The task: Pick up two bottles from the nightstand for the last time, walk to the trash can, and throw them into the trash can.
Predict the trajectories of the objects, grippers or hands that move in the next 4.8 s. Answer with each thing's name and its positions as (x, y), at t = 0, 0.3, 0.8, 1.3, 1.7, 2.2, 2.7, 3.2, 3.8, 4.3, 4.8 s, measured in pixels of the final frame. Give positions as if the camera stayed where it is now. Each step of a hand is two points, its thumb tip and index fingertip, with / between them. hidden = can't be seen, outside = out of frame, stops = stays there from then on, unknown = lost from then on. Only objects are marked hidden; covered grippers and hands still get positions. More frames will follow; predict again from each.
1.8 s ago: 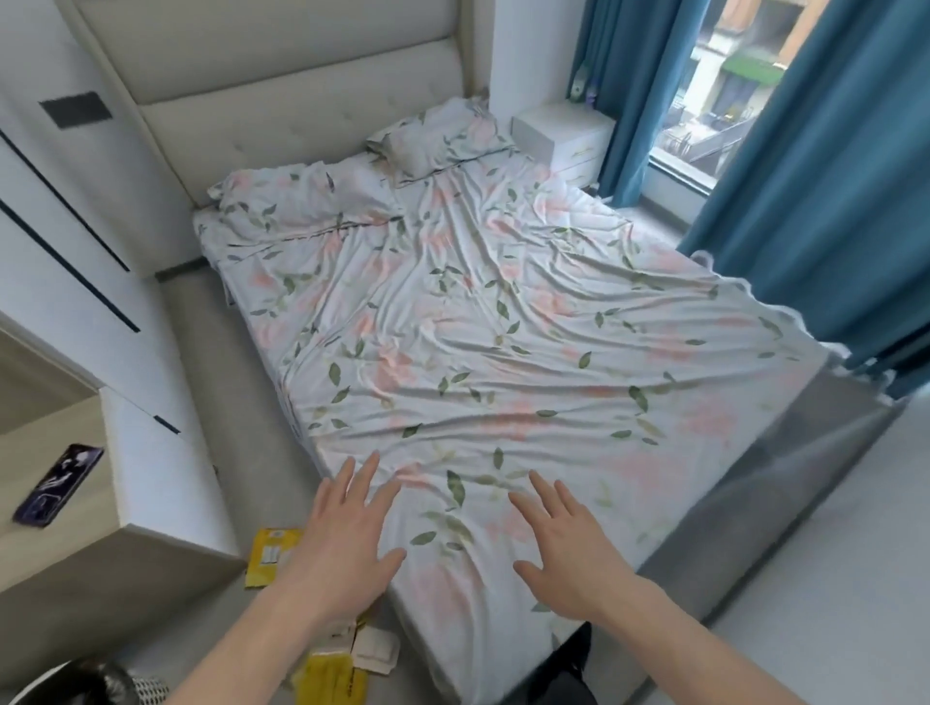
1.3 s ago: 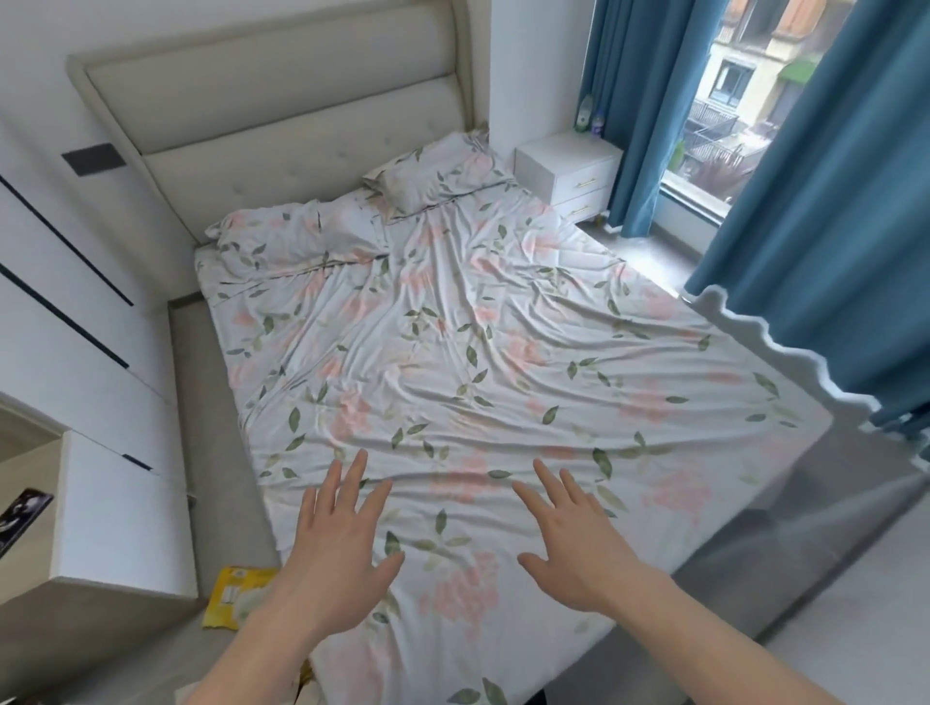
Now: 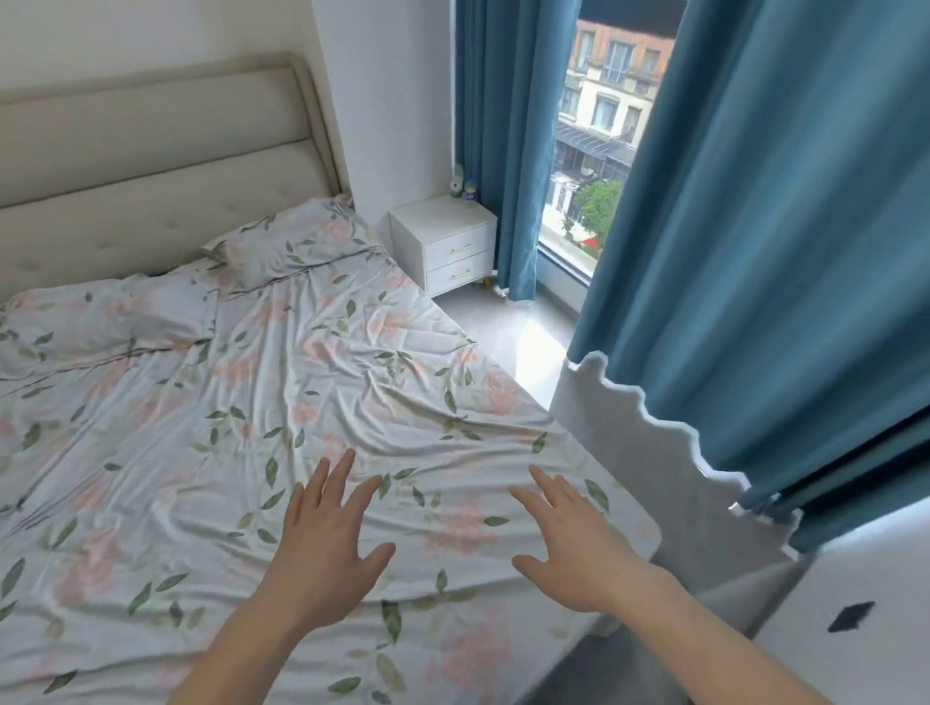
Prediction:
left hand: (395, 530)/(379, 464) (476, 477)/(458, 422) (625, 371)/(594, 336) (661, 317)/(633, 289) (692, 248)/(664, 230) (629, 219)/(599, 205) (542, 164)/(522, 153) (491, 137)/(474, 129) (452, 127)/(439, 123) (448, 140)/(443, 138) (455, 158)/(456, 156)
right hand: (511, 549)/(511, 479) (590, 496)/(581, 438) (716, 373)/(692, 335) (733, 314)/(711, 285) (767, 252)/(743, 231) (664, 206)/(639, 192) (589, 159)/(573, 147) (523, 134)/(511, 127) (485, 133)/(479, 132) (477, 145)/(475, 148) (473, 173)/(465, 175)

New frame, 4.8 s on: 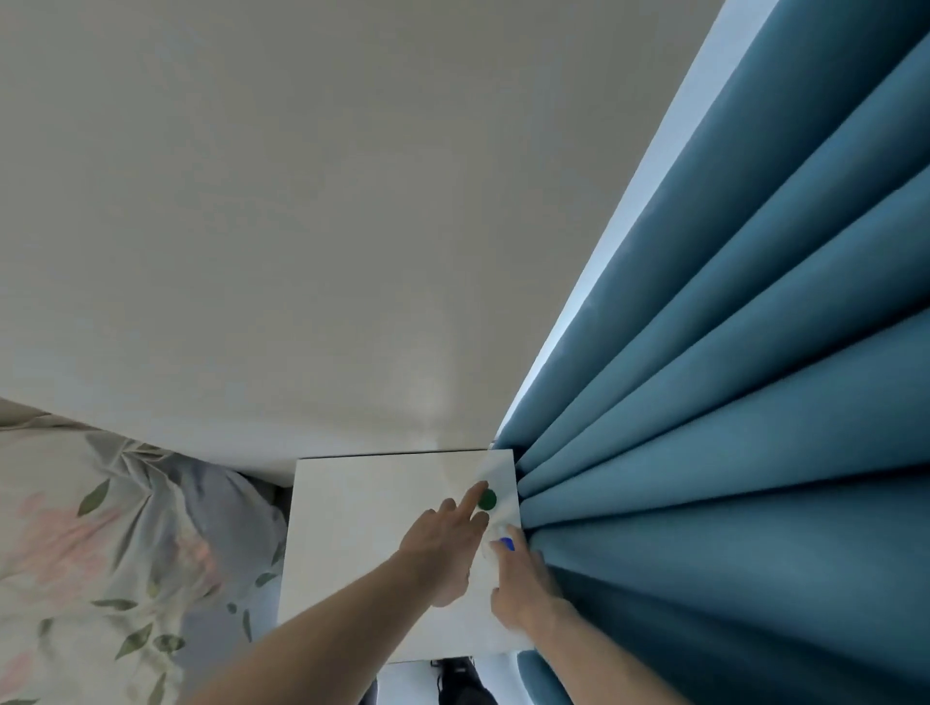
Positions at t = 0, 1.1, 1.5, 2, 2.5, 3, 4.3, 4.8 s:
clear bottle with green cap: (485, 497) outside outside hidden hidden hidden hidden hidden
clear bottle with blue cap: (504, 542) outside outside hidden hidden hidden hidden hidden
left hand: (455, 557)/(478, 513) outside unknown
right hand: (505, 586)/(493, 544) outside outside unknown

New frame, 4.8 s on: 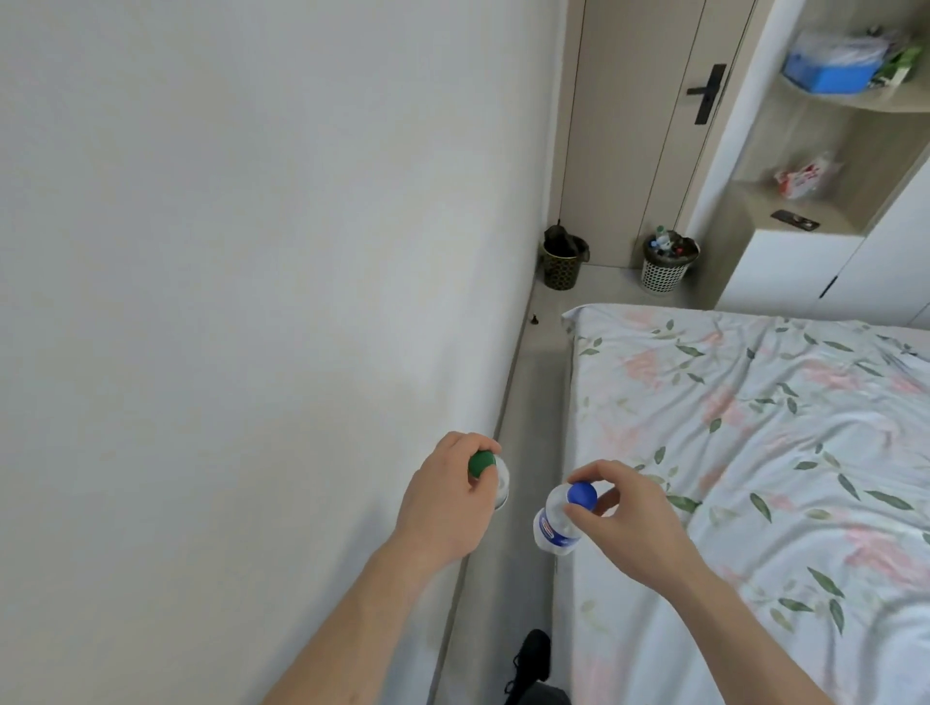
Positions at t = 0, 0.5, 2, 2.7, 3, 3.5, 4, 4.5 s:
clear bottle with green cap: (493, 478) (554, 329) (591, 178) (622, 129) (620, 135) (617, 147) (637, 141) (656, 146)
clear bottle with blue cap: (561, 520) (625, 359) (634, 185) (642, 144) (649, 144) (642, 141) (661, 138) (684, 143)
left hand: (486, 466)/(502, 453) (553, 308)/(564, 303) (594, 160)/(599, 161) (625, 121)/(630, 123) (624, 124)/(627, 127) (619, 143)/(621, 146) (639, 138)/(641, 139) (657, 143)/(661, 143)
right hand: (573, 508)/(570, 489) (632, 350)/(632, 335) (638, 178)/(640, 172) (646, 143)/(650, 135) (651, 142)/(655, 136) (644, 140)/(649, 137) (666, 139)/(671, 135) (687, 143)/(691, 140)

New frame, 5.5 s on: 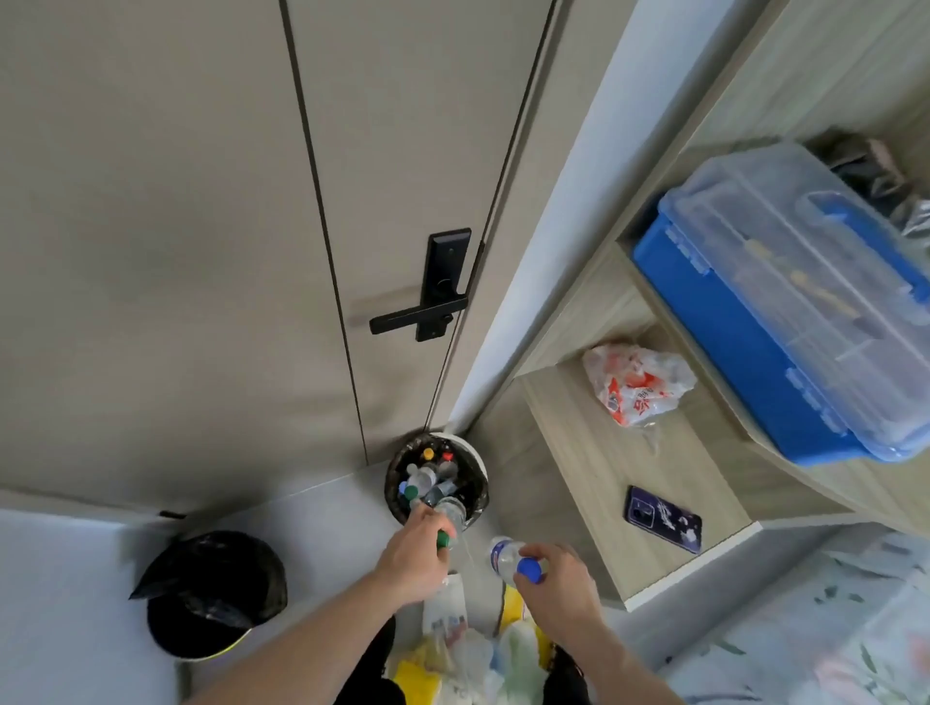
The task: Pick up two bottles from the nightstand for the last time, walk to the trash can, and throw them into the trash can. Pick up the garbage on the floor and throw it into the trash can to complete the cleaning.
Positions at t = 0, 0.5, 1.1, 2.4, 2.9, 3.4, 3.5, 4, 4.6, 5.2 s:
clear bottle with green cap: (449, 519) (455, 505) (446, 487) hidden (443, 491) stops
clear bottle with blue cap: (513, 561) (485, 507) (469, 489) hidden (465, 504) stops
black trash can with yellow rim: (215, 596) (215, 596) (215, 596) (218, 590) (320, 601) (362, 601) (359, 603) (357, 605) (326, 606) (312, 623)
black bin liner: (215, 579) (215, 579) (215, 579) (215, 579) (320, 595) (372, 594) (374, 595) (346, 603) (325, 603) (305, 622)
left hand: (445, 545)/(453, 533) (459, 524)/(463, 513) (439, 525)/(447, 510) (208, 639)/(207, 641) (279, 657)/(285, 644) (324, 635)/(328, 637) (316, 627)/(321, 640) (280, 655)/(288, 667) (280, 629)/(263, 612) (238, 674)/(247, 677)
right hand: (524, 576)/(520, 554) (498, 520)/(492, 506) (474, 509)/(468, 492) (301, 609)/(300, 584) (349, 596)/(363, 582) (410, 603)/(417, 608) (407, 601)/(414, 608) (405, 592)/(404, 601) (380, 599)/(365, 596) (392, 616)/(386, 601)

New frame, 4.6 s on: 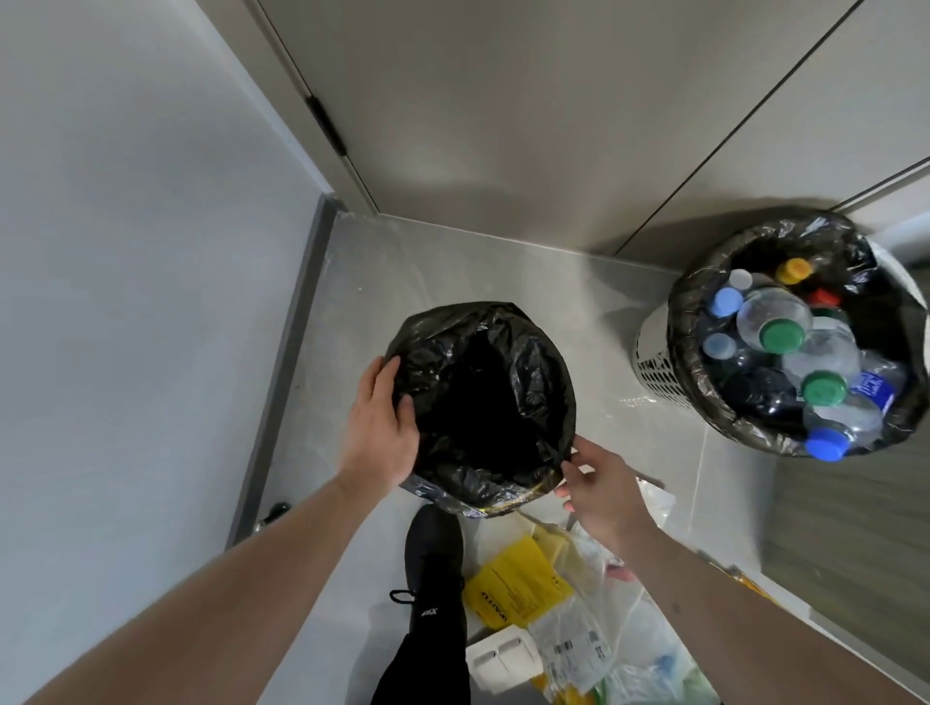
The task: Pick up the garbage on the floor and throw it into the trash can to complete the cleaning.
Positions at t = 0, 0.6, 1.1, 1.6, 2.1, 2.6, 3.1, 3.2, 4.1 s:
black trash can with yellow rim: (484, 413) (452, 422) (452, 422) (452, 422) (452, 422) (452, 422) (452, 422) (452, 422) (463, 440)
black bin liner: (484, 407) (444, 415) (436, 418) (436, 418) (436, 418) (436, 418) (436, 418) (436, 418) (461, 429)
yellow pouch with black lettering: (517, 583) (517, 583) (517, 583) (523, 616) (551, 632) outside outside outside (420, 455)
white plastic tray with round wells: (645, 623) (645, 623) (645, 623) (645, 623) (644, 621) (761, 699) outside outside (719, 699)
white and clear wrapper with barcode: (575, 640) (575, 640) (575, 640) (575, 640) (575, 640) (595, 663) (590, 684) (583, 672) (556, 540)
left hand: (405, 396)/(392, 356) (325, 418)/(336, 429) (483, 571)/(473, 527) (525, 589)/(514, 536) (560, 588)/(554, 567) (581, 665)/(589, 623) outside outside (416, 500)/(393, 456)
right hand: (572, 462)/(551, 440) (573, 498)/(568, 468) (632, 539)/(629, 504) (676, 598)/(677, 548) (631, 625)/(650, 607) (744, 702)/(785, 657) outside outside (714, 680)/(736, 626)

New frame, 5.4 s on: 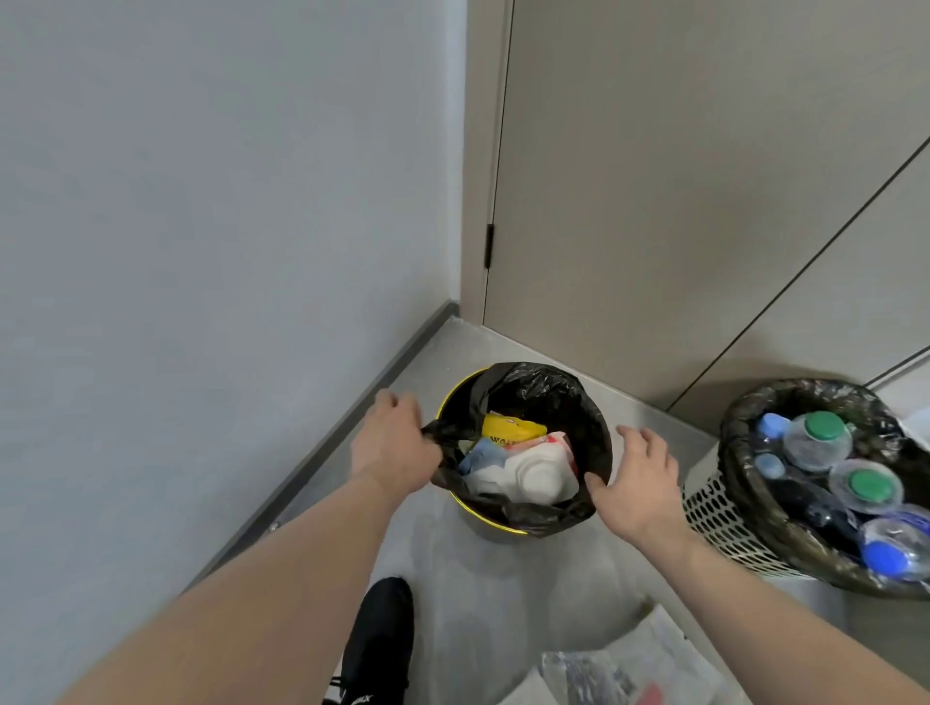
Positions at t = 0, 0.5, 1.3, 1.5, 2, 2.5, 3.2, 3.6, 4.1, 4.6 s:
black trash can with yellow rim: (523, 454) (522, 453) (505, 472) (505, 472) (505, 472) (500, 478) (485, 474) (488, 396) stops
black bin liner: (526, 443) (530, 441) (499, 453) (494, 460) (490, 466) (499, 473) (484, 469) (488, 388) (486, 381) (486, 381)
white and clear wrapper with barcode: (567, 683) (567, 683) (567, 683) (567, 683) (567, 683) (567, 683) (567, 683) (567, 683) (567, 683) outside
left hand: (419, 441)/(419, 427) (446, 457)/(452, 428) (351, 455)/(381, 464) (352, 508)/(371, 502) (386, 510)/(381, 451) (412, 493)/(419, 461) (450, 412)/(443, 405) (435, 390)/(418, 384) (515, 535)/(483, 529) outside/(557, 674)
right hand: (590, 476)/(621, 433) (576, 492)/(599, 456) (572, 538)/(582, 539) (571, 522)/(569, 545) (587, 527)/(580, 553) (565, 539)/(554, 550) (558, 486)/(568, 451) (550, 415)/(555, 390) outside/(696, 690) outside

